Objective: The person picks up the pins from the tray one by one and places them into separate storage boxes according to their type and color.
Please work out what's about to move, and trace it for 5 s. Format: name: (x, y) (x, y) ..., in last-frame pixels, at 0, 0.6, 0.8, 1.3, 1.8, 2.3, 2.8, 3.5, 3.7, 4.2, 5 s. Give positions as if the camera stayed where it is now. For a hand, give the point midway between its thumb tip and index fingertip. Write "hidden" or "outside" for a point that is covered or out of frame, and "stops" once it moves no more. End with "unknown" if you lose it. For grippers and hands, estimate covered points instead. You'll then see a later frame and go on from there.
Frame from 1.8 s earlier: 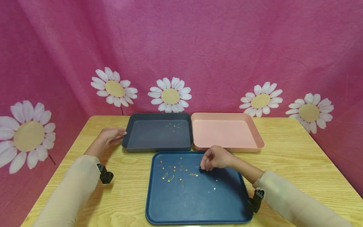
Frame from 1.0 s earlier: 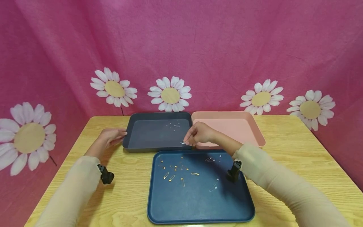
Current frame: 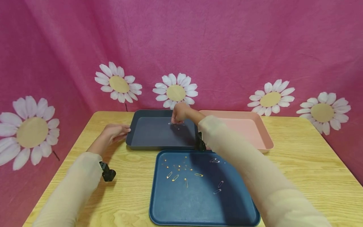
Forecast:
silver safety pin: (221, 184) (221, 184) (221, 184) (221, 184) (221, 184) (221, 184) (221, 184) (219, 185) (218, 185) (209, 178) (196, 157)
right hand: (177, 122) (178, 122) (182, 124) (197, 140) (217, 169) (220, 177) (221, 177) (221, 180) (221, 180) (214, 174) (201, 156)

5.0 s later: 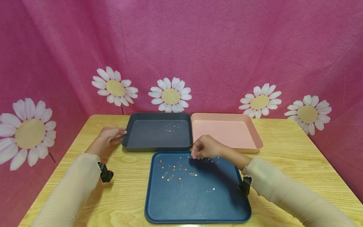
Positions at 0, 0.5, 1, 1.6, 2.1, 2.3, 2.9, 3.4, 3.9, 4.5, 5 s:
silver safety pin: (190, 157) (185, 145) (180, 135) (172, 123) (165, 124) (160, 127) stops
right hand: (195, 156) (191, 144) (187, 134) (178, 122) (169, 123) (167, 123) (178, 134) (197, 163) (211, 178) (212, 184) (212, 186)

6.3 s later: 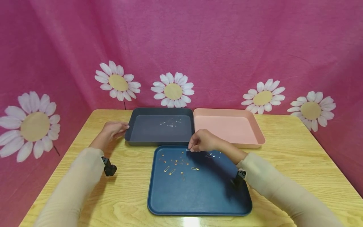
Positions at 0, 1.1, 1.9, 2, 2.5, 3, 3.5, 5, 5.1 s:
silver safety pin: (188, 150) (168, 118) (165, 116) stops
silver safety pin: (212, 155) (212, 155) (212, 155) (212, 155) (212, 155) (212, 155) (212, 155) (201, 166) (200, 164)
right hand: (193, 149) (175, 118) (174, 116) (176, 118) (189, 131) (206, 146) (214, 154) (205, 163) (203, 162)

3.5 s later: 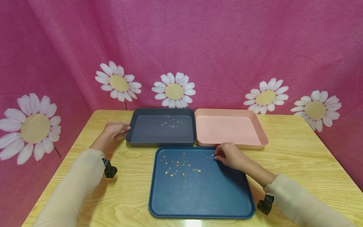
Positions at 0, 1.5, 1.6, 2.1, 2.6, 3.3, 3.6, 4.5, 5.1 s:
silver safety pin: (214, 156) (203, 167) (202, 165) (198, 152) (192, 141) (184, 122) (183, 120) (181, 123) (182, 126)
right hand: (216, 155) (206, 164) (205, 163) (201, 151) (197, 139) (190, 121) (188, 119) (187, 121) (203, 135)

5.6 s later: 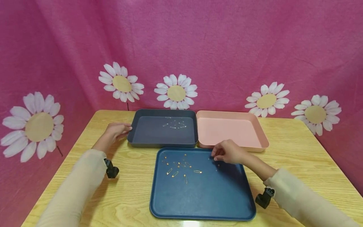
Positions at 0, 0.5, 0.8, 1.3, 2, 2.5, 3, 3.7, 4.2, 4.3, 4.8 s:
silver safety pin: (218, 168) (218, 168) (217, 167) (211, 161) (197, 142) (185, 126) (174, 124) (168, 129) (167, 132) stops
right hand: (215, 156) (218, 163) (218, 164) (214, 159) (201, 141) (189, 126) (177, 123) (173, 126) (186, 139) (190, 145) (209, 157)

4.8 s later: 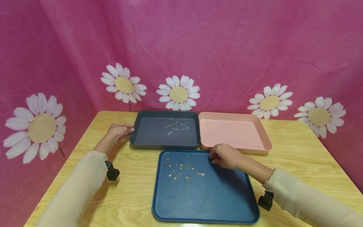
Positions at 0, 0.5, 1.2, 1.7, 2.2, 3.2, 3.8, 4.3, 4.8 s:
silver safety pin: (213, 161) (212, 169) (208, 174) (200, 159) (194, 144) (183, 129) (181, 134) stops
right hand: (212, 159) (214, 166) (213, 171) (203, 158) (198, 143) (188, 127) (191, 122) (234, 127) (266, 130)

